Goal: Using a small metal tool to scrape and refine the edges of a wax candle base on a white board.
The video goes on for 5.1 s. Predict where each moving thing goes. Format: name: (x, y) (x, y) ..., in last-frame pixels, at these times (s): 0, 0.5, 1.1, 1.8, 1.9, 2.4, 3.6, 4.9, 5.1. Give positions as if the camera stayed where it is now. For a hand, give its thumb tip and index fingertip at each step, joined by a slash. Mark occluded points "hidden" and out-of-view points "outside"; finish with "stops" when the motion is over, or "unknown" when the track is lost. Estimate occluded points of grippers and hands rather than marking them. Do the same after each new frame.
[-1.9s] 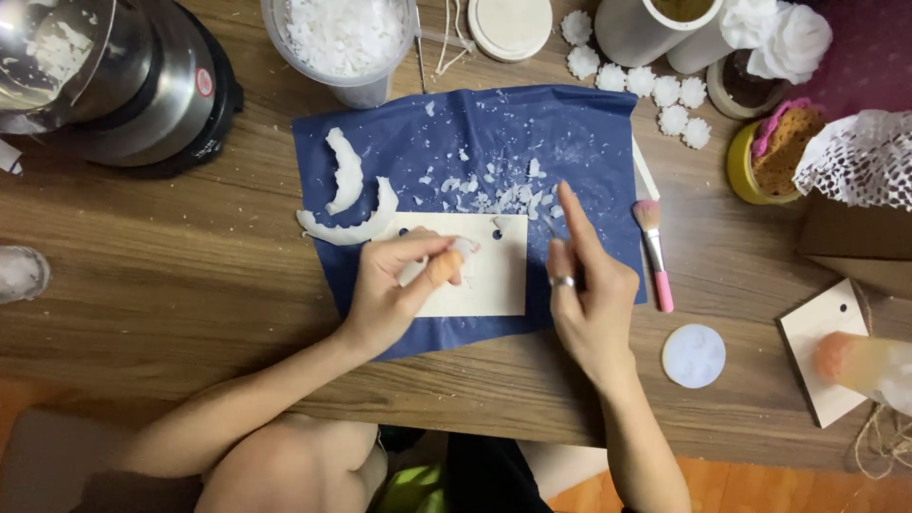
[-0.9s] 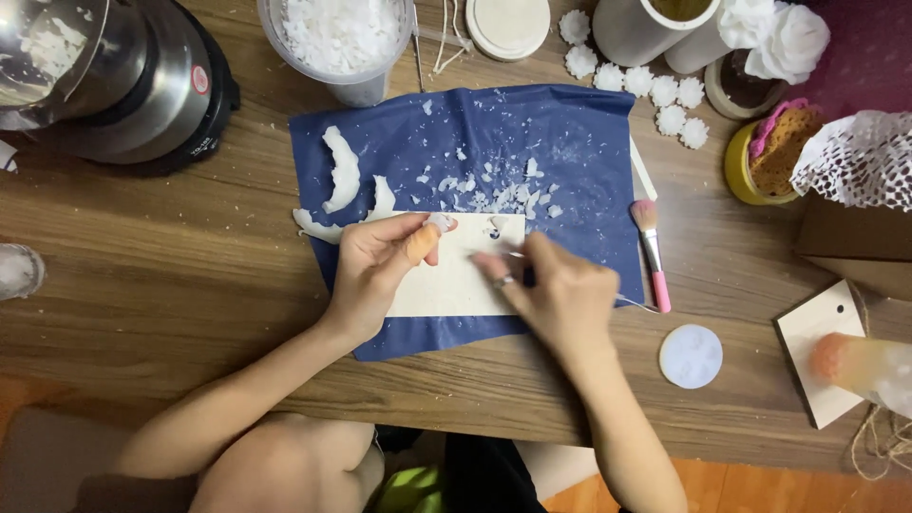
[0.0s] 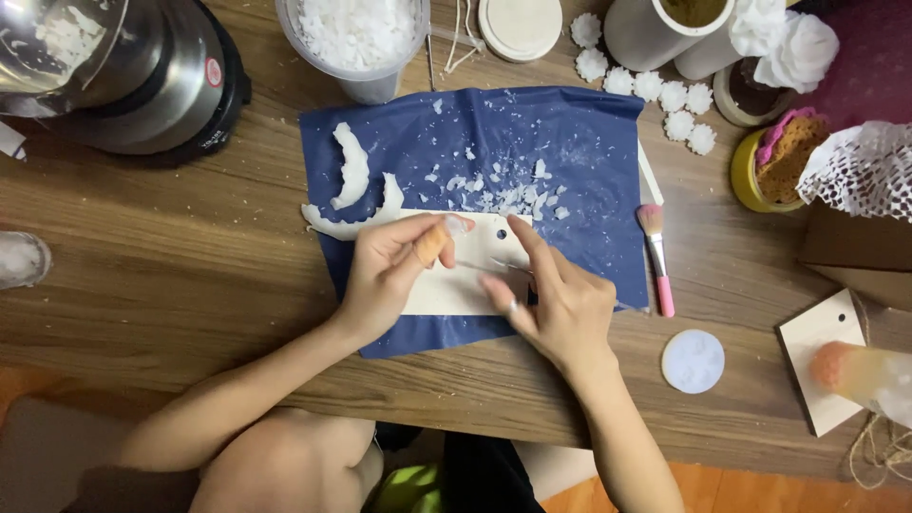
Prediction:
small white wax candle: (455, 227) (478, 269) (481, 280) (478, 295) (481, 296) (488, 298) (480, 269) (475, 284) (477, 288)
thin metal sculpting tool: (553, 286) (568, 305) (587, 315) (578, 328) (575, 322) (556, 309) (642, 291) (572, 320) (580, 326)
left hand: (445, 232)/(466, 224) (481, 272)/(495, 257) (486, 285)/(497, 267) (484, 300)/(492, 291) (486, 301)/(493, 293) (489, 302)/(502, 294) (476, 270)/(496, 274) (481, 289)/(489, 278) (483, 294)/(489, 281)
right hand: (499, 277)/(506, 226) (518, 280)/(506, 275) (525, 288)/(514, 284) (523, 322)/(507, 304) (522, 314)/(508, 300) (500, 301)/(498, 314) (578, 224)/(572, 238) (518, 301)/(506, 293) (530, 301)/(511, 297)

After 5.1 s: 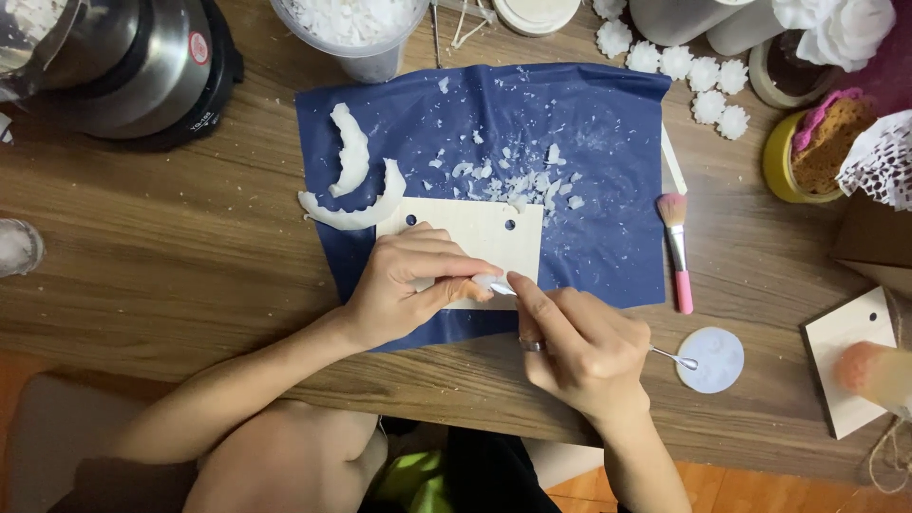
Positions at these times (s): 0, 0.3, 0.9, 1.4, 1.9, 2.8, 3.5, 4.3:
small white wax candle: (483, 282) (485, 288) (486, 292) (486, 290) (488, 295) (473, 257) (481, 269) (486, 296)
thin metal sculpting tool: (594, 326) (597, 333) (603, 341) (589, 343) (566, 332) (672, 277) (590, 312) (563, 318)
left hand: (490, 289)/(496, 275) (491, 298)/(501, 280) (492, 300)/(501, 285) (483, 291)/(502, 282) (492, 300)/(504, 298) (475, 262)/(494, 253) (481, 269)/(501, 262) (489, 296)/(506, 297)
right hand: (540, 298)/(519, 292) (552, 309)/(518, 287) (555, 320)/(524, 295) (538, 313)/(516, 294) (512, 311)/(496, 301) (594, 207)/(608, 232) (548, 293)/(531, 275) (525, 308)/(507, 305)

